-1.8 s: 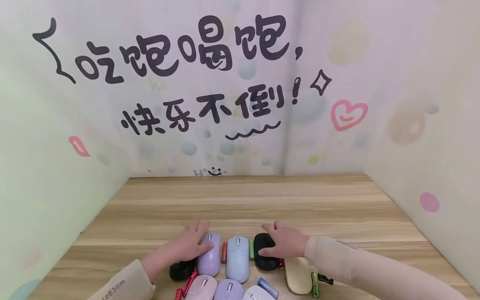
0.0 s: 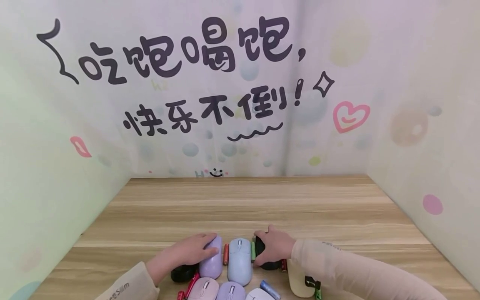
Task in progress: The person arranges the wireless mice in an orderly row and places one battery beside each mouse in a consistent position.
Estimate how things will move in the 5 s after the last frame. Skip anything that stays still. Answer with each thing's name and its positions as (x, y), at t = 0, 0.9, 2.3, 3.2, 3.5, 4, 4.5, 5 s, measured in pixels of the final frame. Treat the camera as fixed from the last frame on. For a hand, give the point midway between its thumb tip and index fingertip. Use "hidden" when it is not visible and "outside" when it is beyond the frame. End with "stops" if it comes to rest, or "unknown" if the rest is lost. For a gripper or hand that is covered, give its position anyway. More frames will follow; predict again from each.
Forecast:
black wireless mouse with logo: (268, 253) (313, 197) stops
cream wireless mouse: (301, 277) (301, 277) (301, 277) (300, 273) (299, 273) (283, 233) (271, 199) (271, 198)
right hand: (254, 247) (304, 192) (294, 204) (282, 265) (282, 261) (268, 222) (263, 193) (264, 193)

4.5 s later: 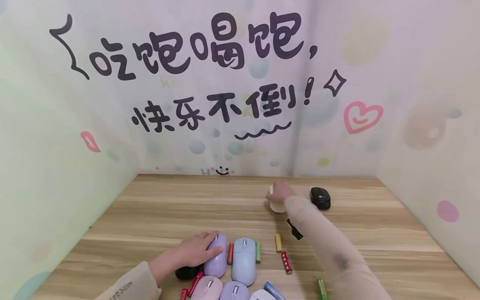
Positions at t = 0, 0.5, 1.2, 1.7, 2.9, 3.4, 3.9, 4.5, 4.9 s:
black wireless mouse: (188, 268) (188, 268) (188, 268) (188, 268) (190, 260) (189, 261) (189, 251) (193, 198) (194, 198)
right hand: (269, 193) (270, 193) (269, 191) (259, 189) (234, 261) (235, 258) (232, 262) stops

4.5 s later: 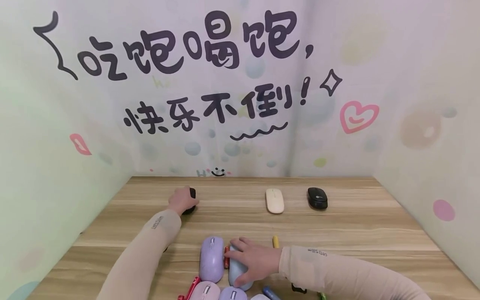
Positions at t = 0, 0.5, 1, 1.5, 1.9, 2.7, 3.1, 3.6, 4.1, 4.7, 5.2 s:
glossy purple wireless mouse: (211, 258) (211, 258) (211, 258) (213, 258) (215, 258) (227, 215) (232, 203) stops
right hand: (228, 269) (228, 269) (228, 269) (229, 265) (229, 265) (228, 265) (228, 265) (229, 264) (227, 254) stops

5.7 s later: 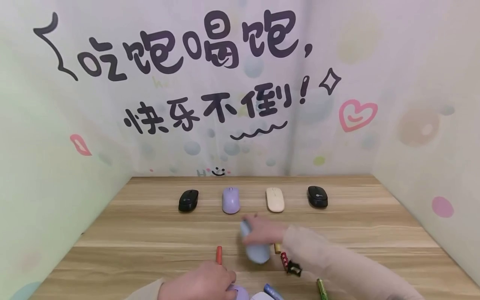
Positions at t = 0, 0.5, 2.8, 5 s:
light blue wireless mouse: (255, 241) (327, 234) (331, 232) (331, 232)
white wireless mouse: (262, 297) (262, 297) (260, 289) (279, 234)
left hand: (231, 294) outside outside (247, 296)
right hand: (244, 230) (315, 222) (251, 288) (268, 230)

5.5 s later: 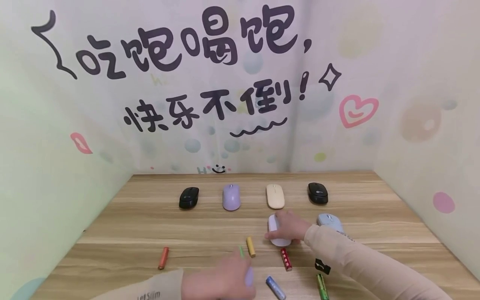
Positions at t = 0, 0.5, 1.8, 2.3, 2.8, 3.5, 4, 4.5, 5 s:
lavender wireless mouse: (241, 279) (228, 229) (229, 230) stops
pink wireless mouse: (207, 286) (207, 286) (207, 286) (210, 290) (195, 260) (180, 229) (178, 230) (180, 226) (180, 226)
left hand: (250, 267) (237, 217) (202, 224) (215, 292) unknown

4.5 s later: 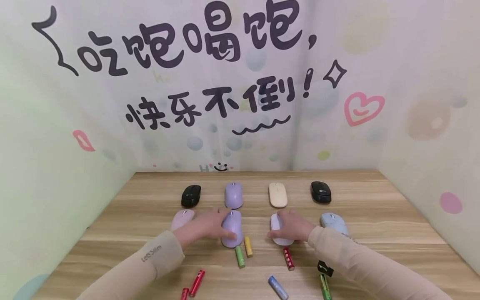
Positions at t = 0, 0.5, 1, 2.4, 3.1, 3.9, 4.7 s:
dark green battery: (325, 287) (325, 287) (325, 287) (321, 268) (341, 197) stops
right hand: (272, 224) (272, 224) (275, 220) (315, 258) (335, 193) stops

